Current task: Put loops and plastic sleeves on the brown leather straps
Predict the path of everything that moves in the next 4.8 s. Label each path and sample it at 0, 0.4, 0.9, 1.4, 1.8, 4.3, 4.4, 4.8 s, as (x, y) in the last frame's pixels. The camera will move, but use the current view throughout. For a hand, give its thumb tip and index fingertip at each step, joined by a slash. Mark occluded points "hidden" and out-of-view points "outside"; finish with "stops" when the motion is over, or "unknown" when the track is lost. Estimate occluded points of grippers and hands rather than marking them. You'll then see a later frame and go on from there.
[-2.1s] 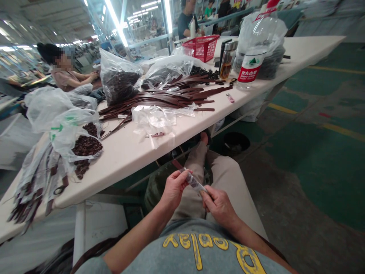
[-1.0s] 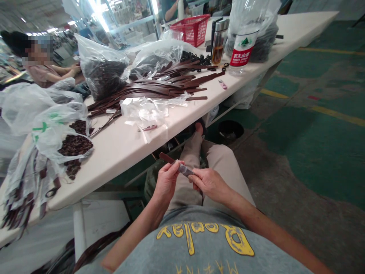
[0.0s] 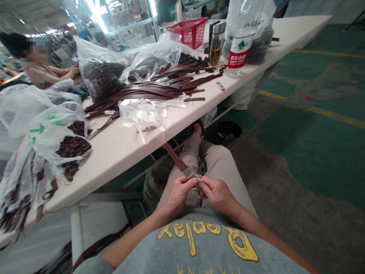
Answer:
brown leather strap with plastic sleeve: (198, 180) (206, 190) (212, 184) (208, 184) (211, 184) hidden hidden hidden
left hand: (198, 178)/(201, 177) (175, 166)/(177, 165) (179, 175)/(178, 171) (175, 191)/(174, 192) (180, 200)/(180, 191) (124, 170)/(128, 171) (83, 174)/(84, 172) (72, 179)/(71, 177)
right hand: (199, 183)/(198, 190) (206, 191)/(214, 202) (198, 182)/(196, 181) (204, 185)/(202, 186) (216, 185)/(215, 189) unknown

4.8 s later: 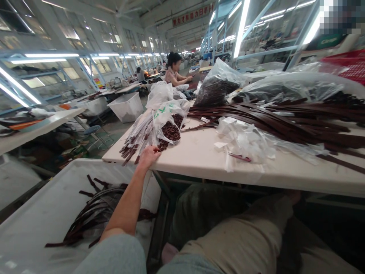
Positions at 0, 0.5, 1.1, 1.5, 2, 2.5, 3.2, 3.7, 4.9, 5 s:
small brown leather loop: (159, 151) (198, 174) (273, 249) (269, 248) (277, 261) (279, 263) (266, 249) (279, 270) outside outside
left hand: (160, 154)/(160, 152) (198, 174)/(197, 172) (273, 253)/(268, 242) (271, 246)/(264, 241) (282, 258)/(270, 250) outside/(281, 255) (268, 251)/(263, 241) (277, 273)/(273, 259) outside/(272, 266) outside

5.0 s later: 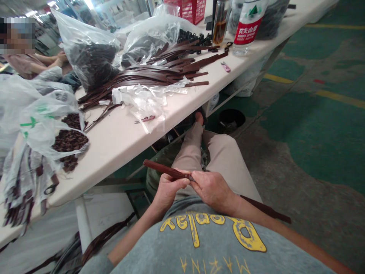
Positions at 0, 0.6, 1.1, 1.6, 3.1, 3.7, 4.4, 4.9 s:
brown leather strap with plastic sleeve: (214, 187) (209, 184) (205, 179) (195, 161) (210, 177) (206, 173) (222, 177) (234, 177)
left hand: (189, 181)/(186, 175) (184, 177)/(184, 174) (185, 173)/(187, 165) (175, 161)/(179, 155) (197, 167)/(197, 169) (196, 168)/(196, 166) (171, 162)/(173, 160) (191, 174)/(187, 161)
right hand: (188, 180)/(193, 184) (198, 188)/(204, 188) (199, 183)/(206, 187) (208, 196)/(200, 192) (217, 175)/(228, 187) (227, 174)/(221, 179) (250, 174)/(250, 184) (192, 179)/(190, 174)

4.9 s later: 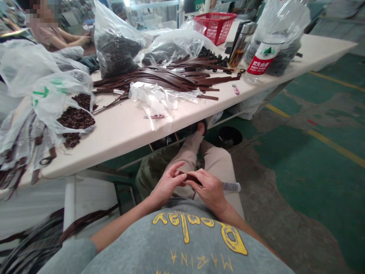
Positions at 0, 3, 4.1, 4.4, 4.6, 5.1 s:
brown leather strap with plastic sleeve: (225, 186) (194, 178) (226, 200) (226, 200) (228, 202) (225, 208)
small brown leather loop: hidden (113, 139) (183, 185) (184, 180) (183, 179) (185, 183)
left hand: (187, 175)/(185, 163) (113, 143)/(115, 139) (185, 193)/(184, 184) (184, 183)/(184, 177) (182, 181)/(182, 176) (182, 185)/(183, 179)
right hand: (186, 180)/(186, 175) (194, 182)/(192, 181) (188, 187)/(186, 191) (187, 182)/(184, 184) (188, 186)/(188, 183) (186, 190)/(190, 192)

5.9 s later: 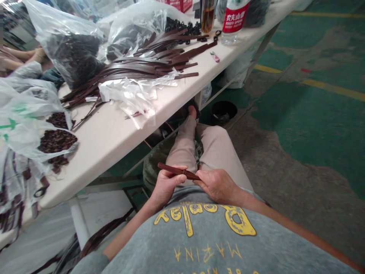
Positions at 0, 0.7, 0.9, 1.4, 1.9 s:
brown leather strap with plastic sleeve: (220, 186) (212, 183) (203, 175) (156, 173) hidden
small brown leather loop: (185, 173) (196, 179) hidden hidden hidden
left hand: (187, 178)/(185, 169) (196, 184)/(194, 176) (183, 172)/(182, 164) (133, 172)/(149, 167) outside
right hand: (192, 180)/(198, 183) (196, 182)/(200, 182) (207, 183)/(208, 177) unknown

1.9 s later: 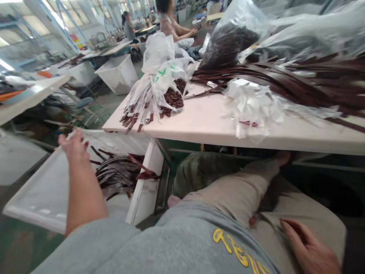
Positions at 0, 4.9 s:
left hand: (77, 129)/(74, 127) (207, 135)/(202, 122)

